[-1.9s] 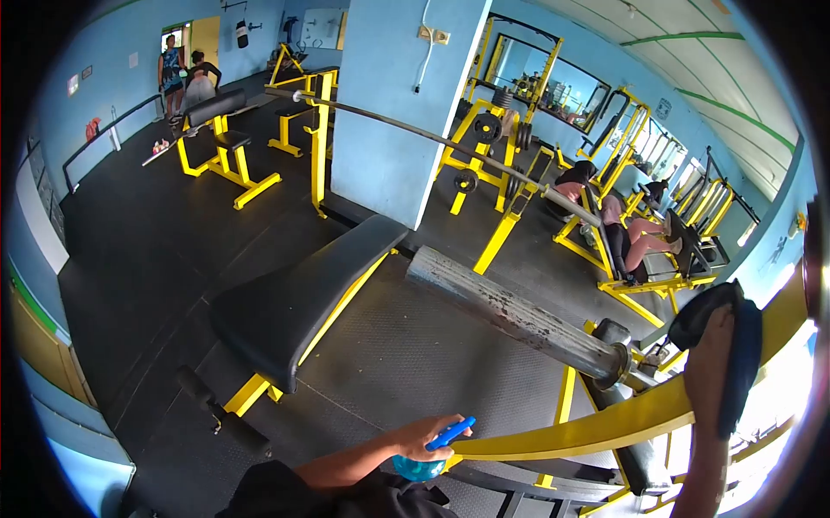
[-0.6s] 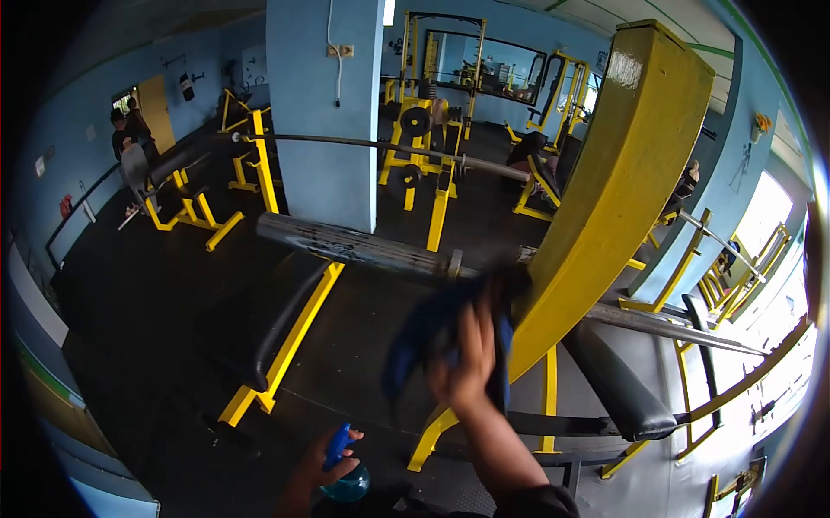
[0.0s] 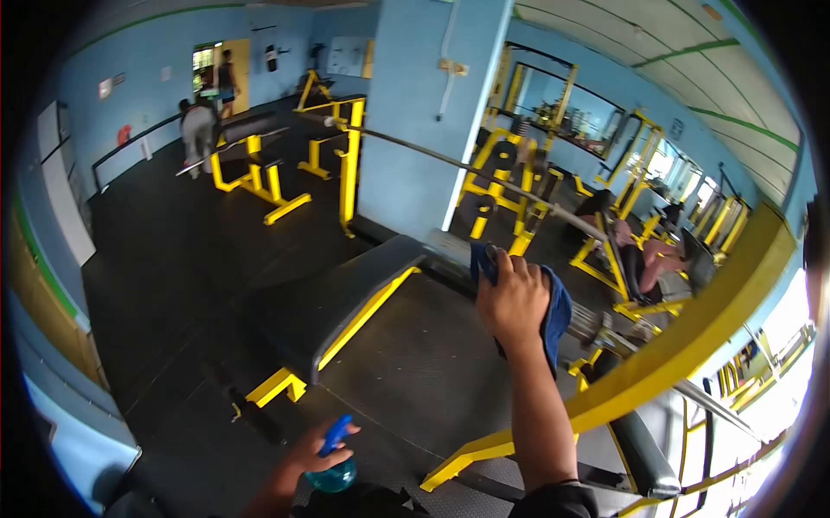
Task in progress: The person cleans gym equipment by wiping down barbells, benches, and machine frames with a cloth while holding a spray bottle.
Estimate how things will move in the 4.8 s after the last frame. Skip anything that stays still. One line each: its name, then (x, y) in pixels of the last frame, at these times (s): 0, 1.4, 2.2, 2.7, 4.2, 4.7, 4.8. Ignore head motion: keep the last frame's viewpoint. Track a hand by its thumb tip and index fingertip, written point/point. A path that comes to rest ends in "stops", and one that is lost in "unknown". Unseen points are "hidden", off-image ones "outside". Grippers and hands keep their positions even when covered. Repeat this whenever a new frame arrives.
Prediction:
teal spray bottle with blue nozzle: (332, 461) (338, 476) (333, 480) (329, 460) (411, 499) outside outside
dark blue cleaning cloth: (529, 298) (442, 264) (488, 305) (532, 329) (525, 451) (560, 432) (546, 442)
left hand: (352, 456)/(350, 421) (352, 466)/(345, 437) (347, 472)/(341, 444) (344, 454)/(344, 426) (425, 495)/(428, 469) outside/(452, 499) outside/(446, 511)
right hand: (498, 279)/(508, 262) (419, 260)/(415, 247) (512, 300)/(522, 272) (528, 351)/(531, 337) (530, 437)/(539, 432) (555, 421)/(568, 414) (544, 427)/(547, 421)

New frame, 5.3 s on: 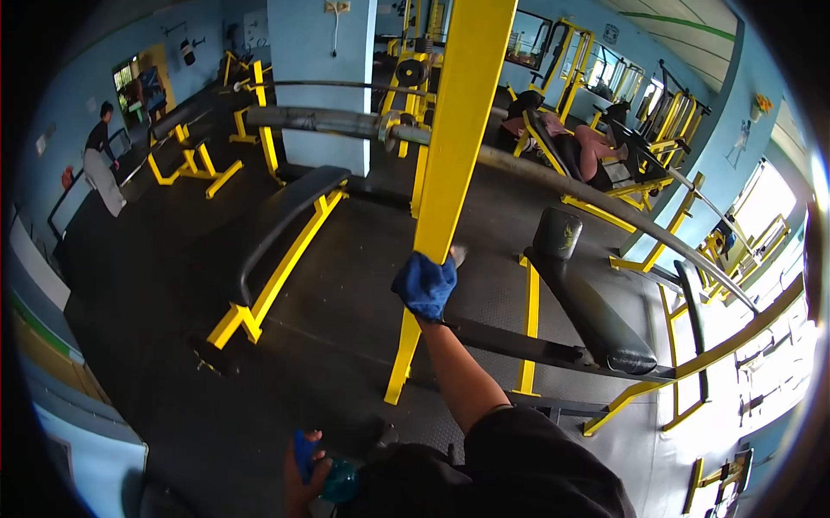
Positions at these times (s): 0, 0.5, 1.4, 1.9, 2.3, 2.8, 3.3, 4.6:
teal spray bottle with blue nozzle: (324, 473) outside (405, 478) (433, 468) (423, 469) (437, 467) (431, 468) (489, 482)
dark blue cleaning cloth: (424, 285) (473, 263) (447, 274) (429, 341) (495, 346) (451, 334) (438, 335) (541, 357)
left hand: (330, 464)/(312, 438) (356, 513)/(335, 490) (405, 469)/(378, 455) (434, 452)/(406, 442) (425, 458)/(397, 446) (442, 457)/(417, 444) (433, 457)/(410, 445) (494, 475)/(478, 459)
right hand: (400, 262)/(407, 262) (448, 243)/(452, 252) (455, 241)/(448, 238) (429, 336)/(427, 314) (498, 349)/(503, 344) (471, 349)/(476, 322) (446, 339)/(449, 309) (557, 372)/(560, 349)

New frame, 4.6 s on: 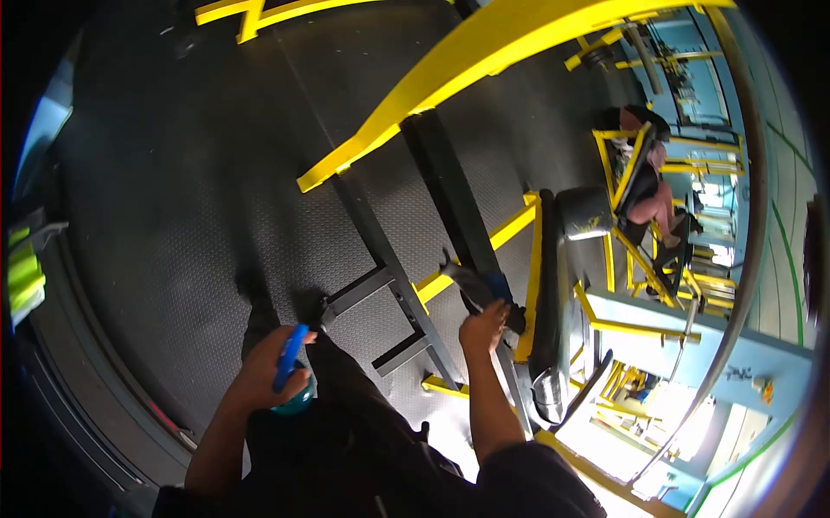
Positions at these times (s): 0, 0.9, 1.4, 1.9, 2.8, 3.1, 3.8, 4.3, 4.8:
teal spray bottle with blue nozzle: (292, 381) (252, 357) (214, 358) (253, 354) (279, 421) (269, 436) (450, 481) (424, 474) (388, 395)
dark blue cleaning cloth: (480, 286) (414, 148) (464, 318) (460, 225) (356, 387) (405, 430) (517, 443) (484, 377) (413, 316)
left hand: (306, 376)/(306, 336) (256, 354)/(249, 325) (221, 354)/(211, 323) (261, 353)/(253, 327) (292, 415)/(298, 386) (286, 436)/(304, 415) (455, 479)/(471, 462) (434, 470)/(431, 451) (397, 399)/(392, 381)
right hand: (477, 318)/(503, 301) (409, 186)/(404, 169) (456, 326)/(459, 322) (434, 217)/(438, 211) (351, 402)/(360, 402) (389, 443)/(386, 443) (506, 457)/(516, 443) (485, 388)/(492, 384) (408, 307)/(417, 298)

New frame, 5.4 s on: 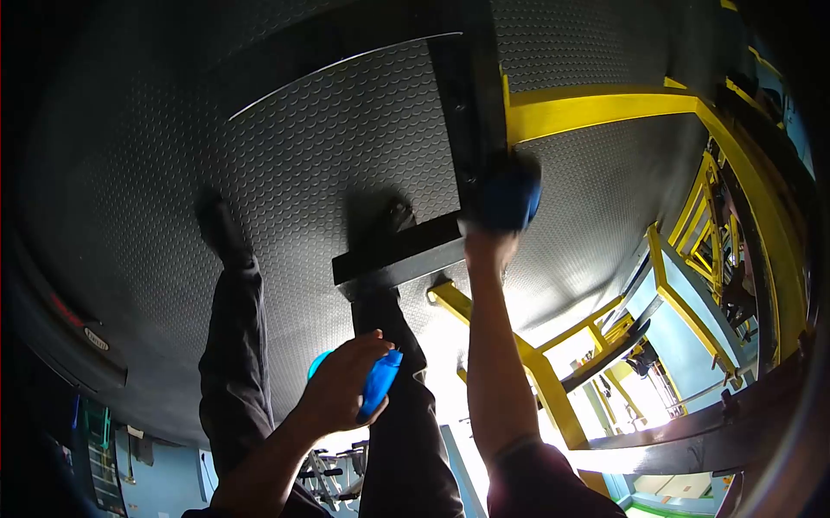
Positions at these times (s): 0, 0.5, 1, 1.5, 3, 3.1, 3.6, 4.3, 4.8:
teal spray bottle with blue nozzle: (361, 379) (383, 391) (327, 358) (300, 362) (317, 370) (318, 369) (303, 374) (324, 375) (316, 371)
dark blue cleaning cloth: (503, 194) (497, 214) (399, 233) (374, 276) (485, 321) (485, 319) (493, 248) (477, 322) (505, 215)
left hand: (382, 389)/(387, 350) (415, 407)/(424, 363) (340, 364)/(334, 321) (318, 364)/(306, 315) (330, 371)/(325, 332) (332, 371)/(326, 330) (318, 376)/(313, 337) (332, 376)/(331, 341) (329, 377)/(324, 335)
right hand: (477, 209)/(507, 197) (491, 231)/(510, 220) (423, 245)/(440, 229) (389, 275)/(404, 251) (490, 324)/(507, 313) (493, 323)/(507, 314) (481, 258)/(506, 251) (480, 313)/(481, 307) (490, 229)/(523, 209)

